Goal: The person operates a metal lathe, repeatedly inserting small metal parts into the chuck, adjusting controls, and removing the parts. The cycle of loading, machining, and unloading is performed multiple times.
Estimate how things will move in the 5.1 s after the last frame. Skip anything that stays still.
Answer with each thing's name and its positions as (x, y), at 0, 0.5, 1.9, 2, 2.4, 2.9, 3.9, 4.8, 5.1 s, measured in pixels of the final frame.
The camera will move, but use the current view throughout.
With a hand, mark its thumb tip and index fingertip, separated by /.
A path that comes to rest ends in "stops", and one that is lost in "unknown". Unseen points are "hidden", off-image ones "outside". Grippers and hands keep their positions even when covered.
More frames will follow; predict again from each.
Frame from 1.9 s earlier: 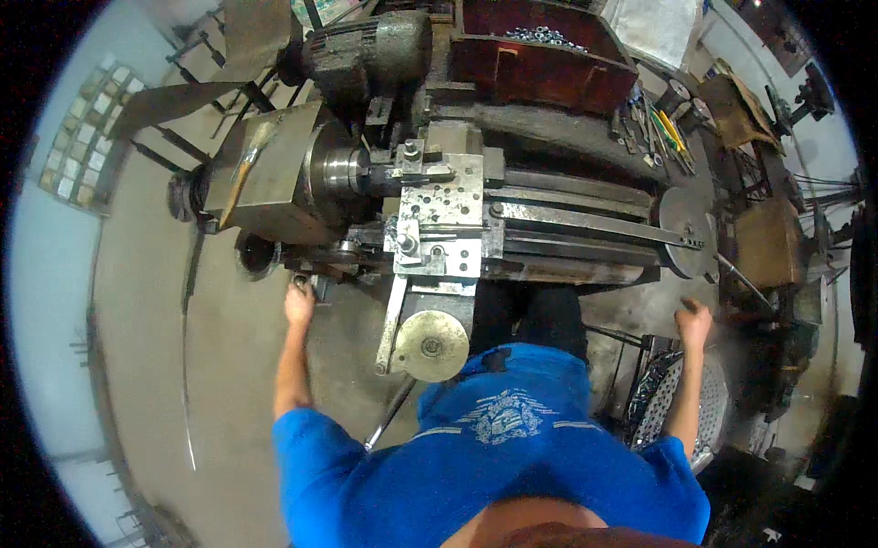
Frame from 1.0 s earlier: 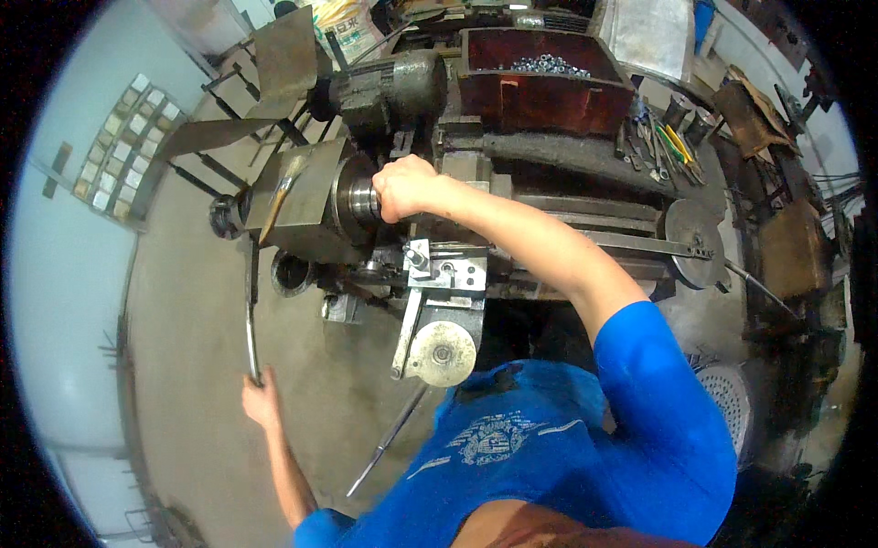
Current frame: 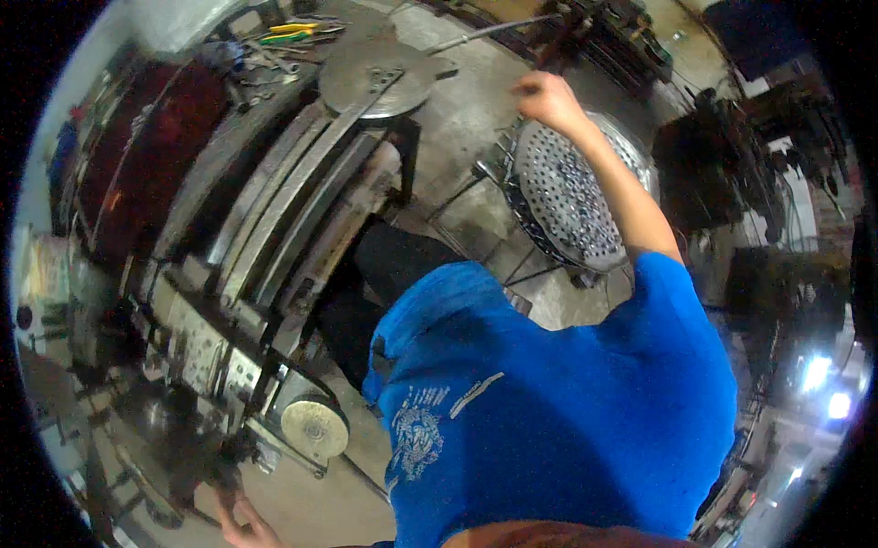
small metal part: hidden (564, 202) (213, 407) (215, 407) (197, 444) (168, 378) (166, 380) (164, 390) (164, 390)
left hand: (236, 494)/(210, 485) (224, 468)/(201, 449) (217, 407)/(230, 392) (224, 402)/(235, 394) (206, 442)/(210, 432) outside outside (324, 478)/(309, 476) (361, 478)/(348, 470)
right hand: (523, 105)/(516, 88) (563, 214)/(566, 205) (274, 404)/(236, 408) (275, 410)/(238, 411) (226, 430)/(207, 442) (178, 370)/(174, 371) (176, 373)/(171, 372) (479, 48)/(463, 26) (481, 47)/(475, 36)

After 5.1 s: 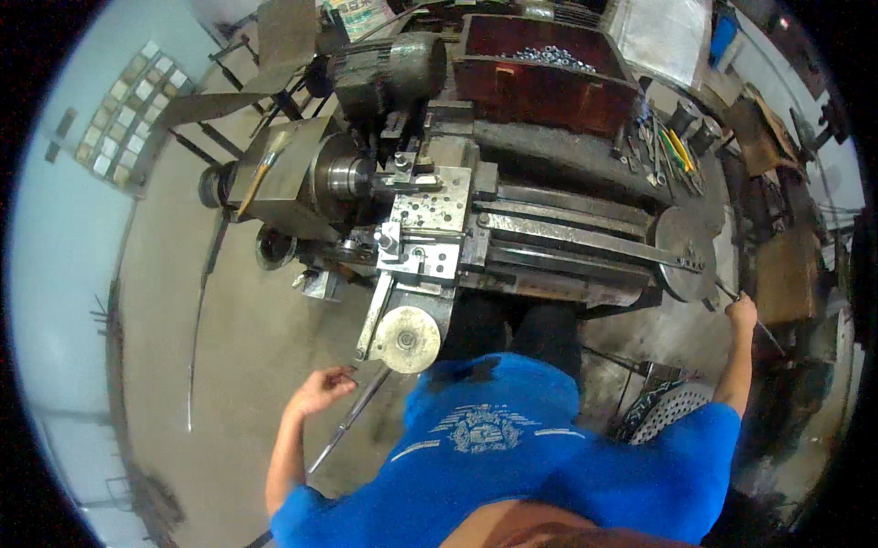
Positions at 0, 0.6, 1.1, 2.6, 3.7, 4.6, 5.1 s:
long steel collet lever: (199, 308) (199, 308) (199, 308) (200, 310) hidden (233, 276) (233, 276)
carriage feed lever with dark disc: (745, 310) (709, 350) (741, 301) (748, 313) stops
left hand: (354, 387)/(352, 371) (383, 392)/(384, 386) (384, 399)/(385, 393) (195, 305)/(188, 305) (298, 320)/(302, 293) (306, 294)/(311, 261) (245, 314)/(240, 290)
right hand: (736, 305)/(742, 294) (699, 359)/(712, 353) (735, 302)/(748, 290) (395, 189)/(383, 174) (711, 256)/(716, 226) (639, 451)/(650, 444) (596, 273)/(578, 237)

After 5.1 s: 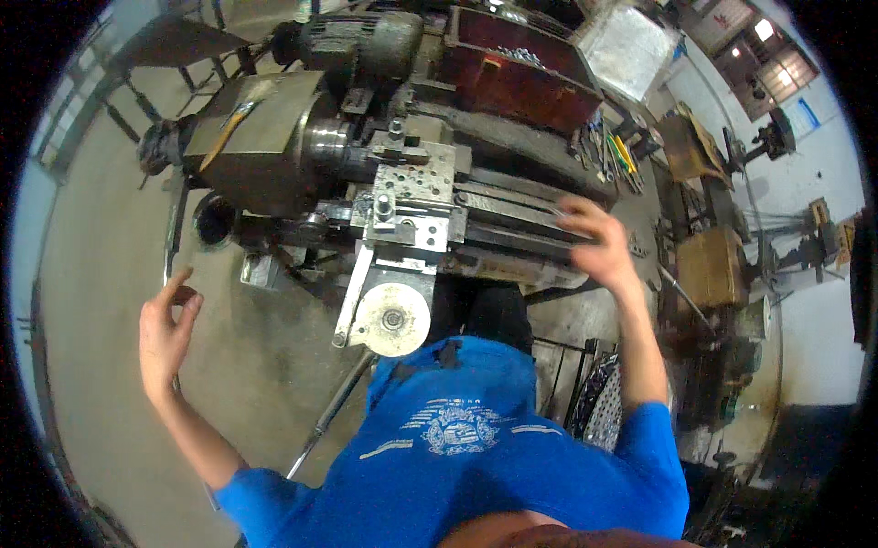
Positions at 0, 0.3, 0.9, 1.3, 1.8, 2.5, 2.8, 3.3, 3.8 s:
long steel collet lever: (167, 274) (167, 308) (165, 310) (123, 298) (138, 295) stops
carriage feed lever with dark disc: (685, 295) (685, 295) (685, 295) (685, 295) (685, 295) (678, 298) (663, 330) (650, 323) (679, 273)
lathe carriage with tool posts: (414, 182) (414, 182) (414, 182) (414, 182) (414, 182) (414, 182) (437, 181) (440, 180) (423, 186)
left hand: (195, 301)/(188, 270) (176, 361)/(159, 336) (185, 356)/(172, 357) (115, 332)/(112, 330) (255, 270)/(245, 265) (273, 364)/(266, 343) (351, 396)/(346, 384) (350, 386)/(348, 379) (360, 392)/(358, 388)
right hand: (577, 252)/(562, 219) (376, 169)/(362, 148) (353, 155)/(361, 145) (347, 144)/(357, 135) (591, 209)/(586, 191) (670, 301)/(678, 286) (657, 331)/(664, 325) (643, 333)/(658, 323) (673, 271)/(685, 260)

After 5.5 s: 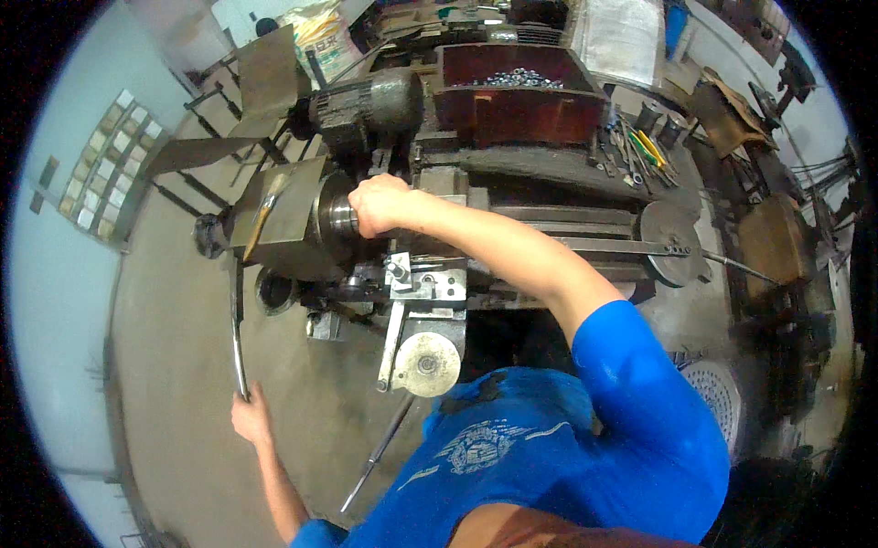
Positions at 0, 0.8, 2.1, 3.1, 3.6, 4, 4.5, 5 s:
left hand: (256, 383)/(245, 400) (251, 359)/(250, 358) (247, 351)/(248, 352) (253, 351)/(251, 352) (252, 351)/(249, 356) stops
right hand: (374, 225)/(373, 215) (711, 265)/(715, 242) (559, 263)/(541, 237) (373, 225)/(380, 215) (369, 223)/(376, 211) (376, 228)/(382, 215) stops

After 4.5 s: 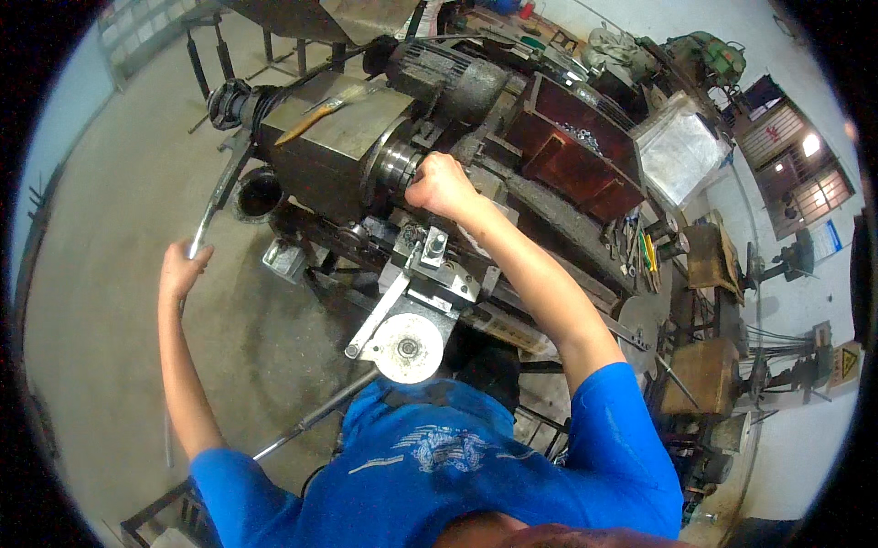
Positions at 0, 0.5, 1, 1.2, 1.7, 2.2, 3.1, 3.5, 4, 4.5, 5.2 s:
long steel collet lever: (196, 242) (197, 243) (189, 255) (149, 231) stops
carriage feed lever with dark disc: (676, 381) (676, 381) (676, 381) (676, 381) (676, 381) (684, 376) (649, 407) (637, 430) (636, 427) (666, 389) (677, 388)
lathe carriage with tool posts: (464, 240) (464, 240) (464, 240) (464, 240) (464, 240) (464, 240) (470, 236) (438, 226) (456, 229) (445, 232) (454, 234)
left hand: (208, 248)/(201, 255) (207, 249)/(199, 254) (183, 285)/(172, 269) (134, 250)/(131, 246) (248, 248)/(241, 248) (261, 274)/(256, 260) (600, 472)/(620, 460) (367, 302)/(369, 273) (263, 318)/(263, 311) (231, 330)/(233, 328) (273, 255)/(261, 248)
right hand: (417, 190)/(421, 183) (413, 192)/(420, 186) (416, 182)/(426, 175) (416, 188)/(429, 179) (564, 261)/(565, 240) (653, 363)/(659, 352) (647, 398)/(655, 392) (628, 447)/(633, 449) (617, 455)/(630, 452) (654, 389)/(664, 379) (617, 415)/(627, 405)

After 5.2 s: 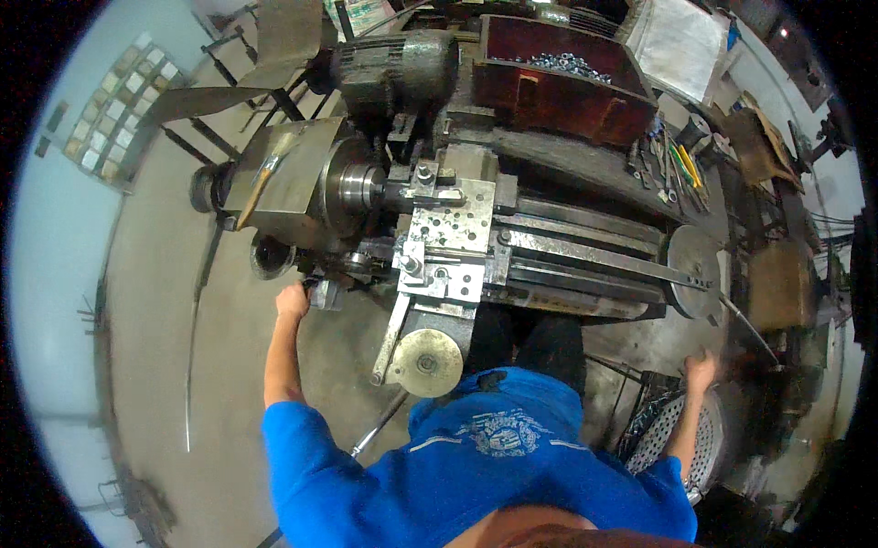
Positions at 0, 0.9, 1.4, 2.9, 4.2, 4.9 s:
long steel collet lever: (193, 322) (194, 322) (225, 325) (208, 364) stops
small metal part: hidden hidden hidden hidden (450, 261) (401, 244)
left hand: (310, 293)/(297, 291) (185, 313)/(176, 304) (240, 367)/(226, 373) (228, 301)/(232, 302) (450, 262)/(466, 269) (385, 226)/(419, 249)
right hand: (694, 359)/(704, 345) (395, 206)/(390, 191) (399, 190)/(400, 174) (667, 436)/(674, 436) (477, 323)/(453, 288) (434, 290)/(403, 264)

